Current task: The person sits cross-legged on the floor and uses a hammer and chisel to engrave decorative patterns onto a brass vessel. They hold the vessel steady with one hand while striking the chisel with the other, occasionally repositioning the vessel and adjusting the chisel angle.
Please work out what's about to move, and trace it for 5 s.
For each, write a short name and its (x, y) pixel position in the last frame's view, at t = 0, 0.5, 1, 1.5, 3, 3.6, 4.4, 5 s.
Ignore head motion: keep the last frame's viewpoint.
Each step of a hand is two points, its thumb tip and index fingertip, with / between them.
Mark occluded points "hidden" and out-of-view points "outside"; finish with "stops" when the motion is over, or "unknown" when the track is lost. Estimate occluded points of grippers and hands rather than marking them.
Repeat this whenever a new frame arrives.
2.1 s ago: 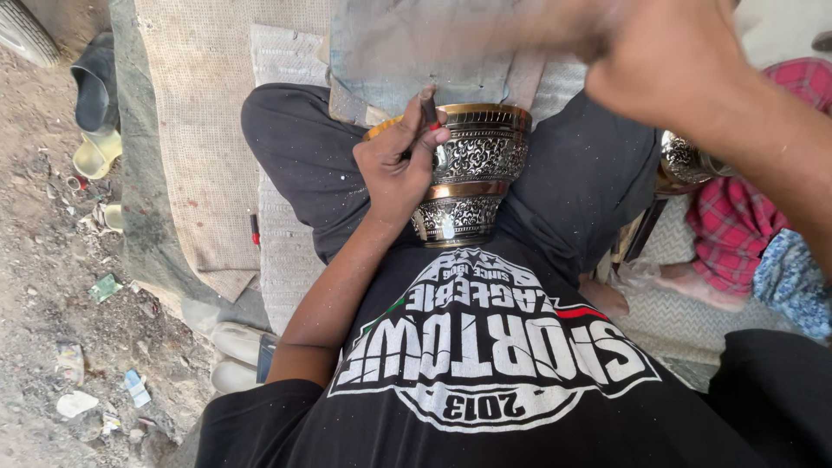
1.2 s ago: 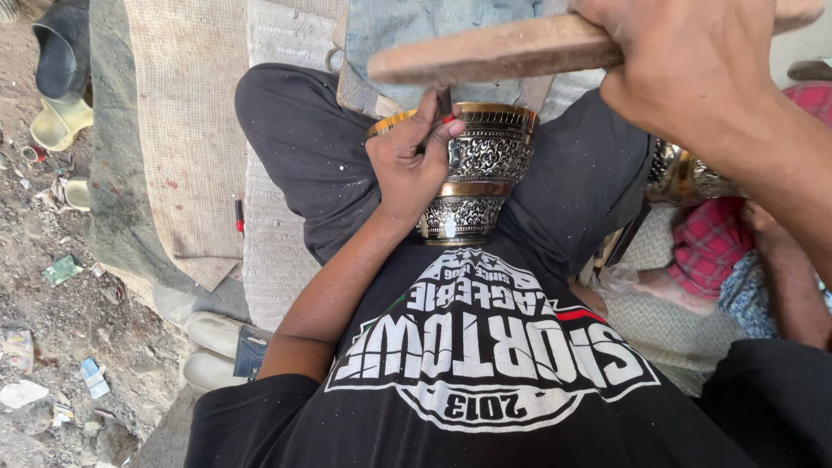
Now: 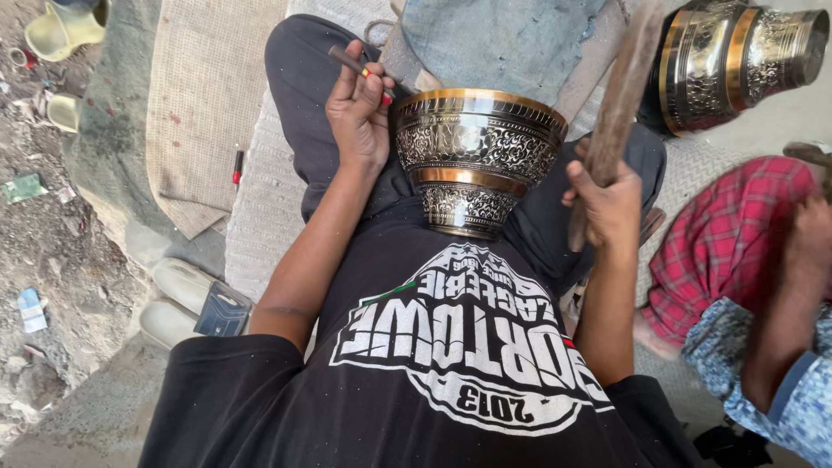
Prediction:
engraved brass vessel: (474, 159) (487, 172) (525, 169) (510, 156) (522, 163) (516, 164) (503, 163) (492, 162)
wooden mallet stick: (615, 124) (585, 150) (648, 152) (660, 111) (601, 168) (604, 162) (711, 142) (689, 126)
small metal chisel with red band: (360, 70) (387, 82) (515, 77) (558, 115) (547, 124) (555, 125) (562, 119) (537, 125)
left hand: (375, 76)/(357, 41) (399, 87)/(379, 50) (518, 107)/(522, 48) (529, 118)/(578, 101) (533, 123)/(574, 121) (527, 121)/(565, 123) (542, 131)/(573, 113) (511, 127)/(553, 109)
right hand: (571, 165)/(579, 152) (551, 173)/(546, 171) (596, 173)/(604, 164) (602, 168)/(643, 139) (609, 200)/(635, 183) (614, 198)/(633, 186) (608, 189)/(646, 167) (620, 167)/(640, 136)

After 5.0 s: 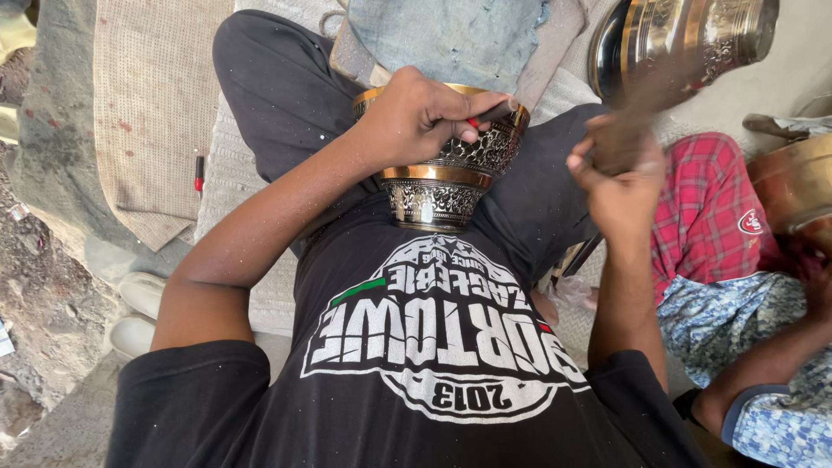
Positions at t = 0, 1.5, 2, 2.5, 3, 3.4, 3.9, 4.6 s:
wooden mallet stick: (643, 110) (561, 127) (652, 119) (581, 109) (583, 88) (575, 97) (666, 92) (548, 128)
small metal chisel with red band: (487, 116) (485, 117) (493, 119) (480, 111) (476, 121) (476, 125) stops
left hand: (461, 119)/(502, 98) (470, 137)/(504, 99) (477, 136)/(493, 118) (462, 128)/(491, 90) (450, 134)/(482, 104) (445, 134)/(479, 109) (447, 133)/(486, 106) (449, 133)/(488, 103)
right hand: (577, 157)/(596, 124) (553, 176)/(577, 151) (561, 181)/(583, 166) (600, 170)/(606, 144) (595, 134)/(604, 99) (588, 141)/(599, 104) (579, 144)/(594, 133) (593, 155)/(604, 130)

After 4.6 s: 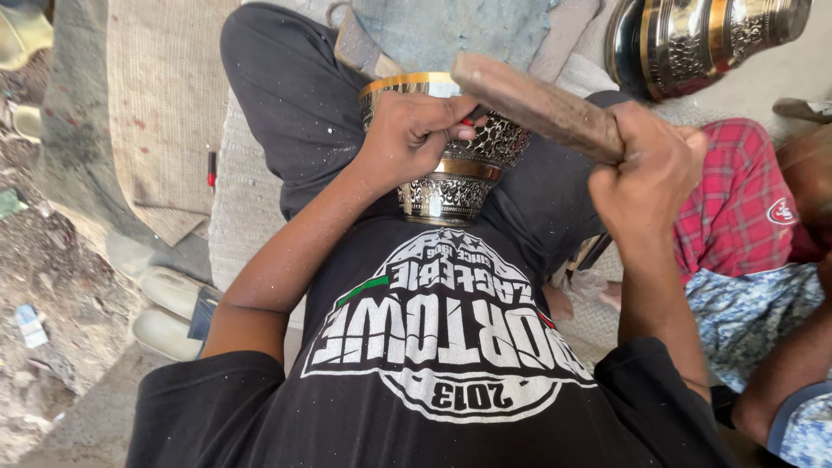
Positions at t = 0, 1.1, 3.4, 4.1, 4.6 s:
engraved brass vessel: (449, 148) outside stops
wooden mallet stick: (553, 114) (609, 209) hidden (585, 222) (585, 222)
small metal chisel with red band: (472, 120) (304, 66) hidden hidden hidden
left hand: (447, 122)/(487, 89) (315, 68)/(309, 26) (225, 225)/(217, 219) (411, 134)/(440, 165) (344, 185)/(365, 174)
right hand: (602, 143)/(612, 115) (590, 239)/(622, 237) outside (552, 327)/(574, 349) (549, 296)/(570, 305)

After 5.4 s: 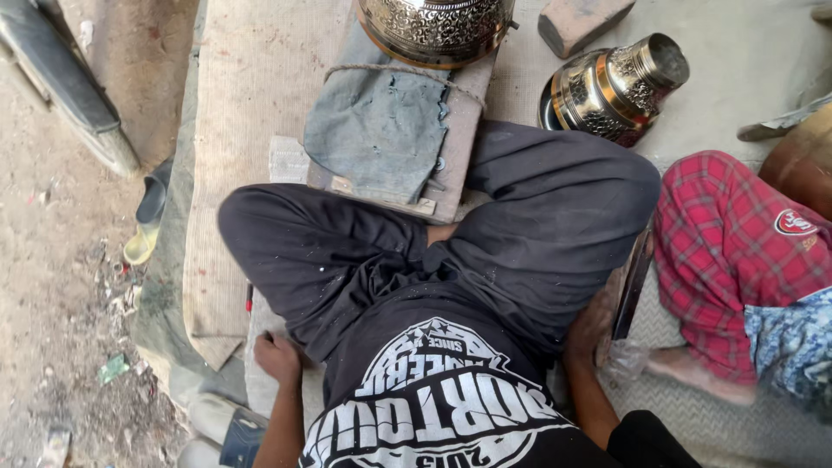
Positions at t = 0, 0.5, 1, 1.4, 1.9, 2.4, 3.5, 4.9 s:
small metal chisel with red band: hidden hidden hidden hidden hidden hidden (186, 179) (298, 249)
wooden work board with blue cloth pad: (397, 110) (397, 110) (397, 110) (397, 110) (419, 107) (441, 119) (437, 128) (437, 128)
left hand: (272, 315)/(266, 315) (416, 229)/(421, 168) (107, 293)/(24, 268) (320, 18)/(307, 61) (338, 77)/(353, 87) (352, 123)/(368, 128) (192, 164)/(215, 169) (283, 218)/(282, 221)
right hand: (584, 293)/(599, 273) (592, 270)/(605, 242) (600, 262)/(605, 245) (622, 170)/(630, 164) (500, 136)/(489, 149) (531, 160)/(516, 173) (597, 250)/(623, 218) (617, 263)/(639, 232)

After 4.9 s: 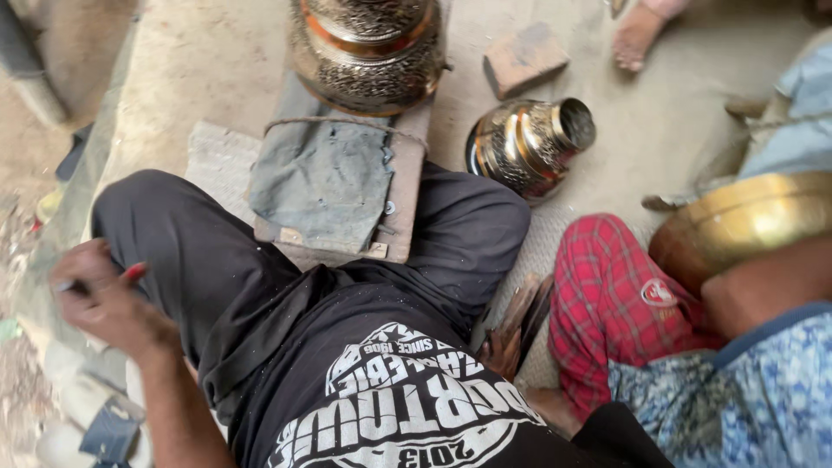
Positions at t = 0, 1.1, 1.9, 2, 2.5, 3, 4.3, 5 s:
small metal chisel with red band: (104, 279) (266, 60) (223, 67) (212, 69) (205, 124) (233, 120) (254, 42) (230, 99)
pale reddish brick: (525, 60) (500, 65) (518, 113) (496, 146) (356, 185) (369, 190) (288, 144) (294, 164)
thin rope loop: (346, 121) (346, 121) (346, 121) (346, 121) (346, 121) (346, 121) hidden (302, 104)
left hand: (85, 251)/(96, 250) (311, 75)/(277, 67) (248, 79)/(228, 84) (225, 68)/(224, 67) (232, 143)/(180, 81) (259, 158)/(235, 96) (295, 66)/(256, 63) (264, 91)/(244, 113)
right hand: (470, 320)/(493, 296) (494, 27)/outside (465, 120)/(515, 14) (433, 152)/(486, 51) (279, 206)/(321, 105) (303, 207)/(360, 123) (251, 183)/(303, 75) (318, 163)/(365, 108)

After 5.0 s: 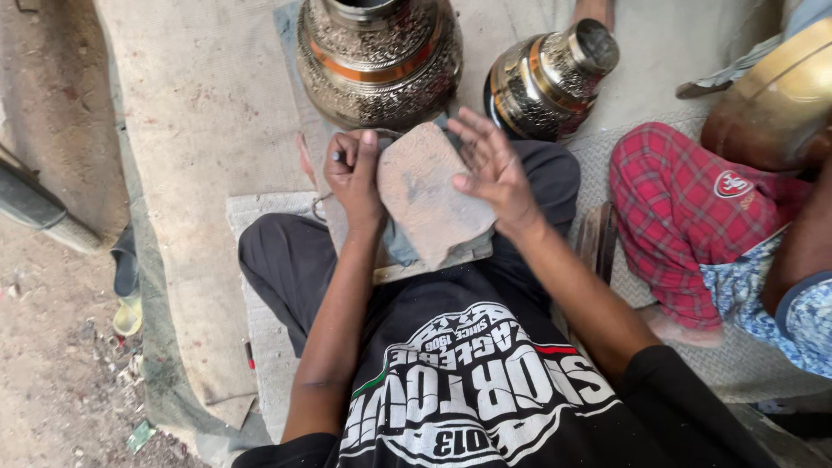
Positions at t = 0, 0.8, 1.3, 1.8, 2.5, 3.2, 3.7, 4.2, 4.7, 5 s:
engraved brass vessel: (378, 55) (378, 55) hidden hidden (379, 116) (379, 116) (370, 116) (360, 130) (356, 140) (365, 145)
small metal chisel with red band: (339, 157) (331, 124) (436, 228) (435, 225) (378, 265) (214, 150) hidden hidden hidden hidden
pale reddish brick: (433, 192) (423, 223) stops
thin rope loop: (385, 131) (397, 110) (356, 201) (359, 226) (412, 204) (323, 36) (336, 42) (338, 6) (326, 12) (331, 20)
left hand: (366, 136)/(353, 165) (368, 104)/(339, 130) (437, 221)/(429, 213) (436, 230)/(419, 236) (397, 231)/(376, 248) (231, 119)/(225, 139) (283, 111)/(273, 136) (284, 137)/(283, 149) (308, 163)/(301, 164) (330, 172)/(330, 172)
right hand: (454, 182)/(463, 112) (466, 131)/(480, 88) unknown

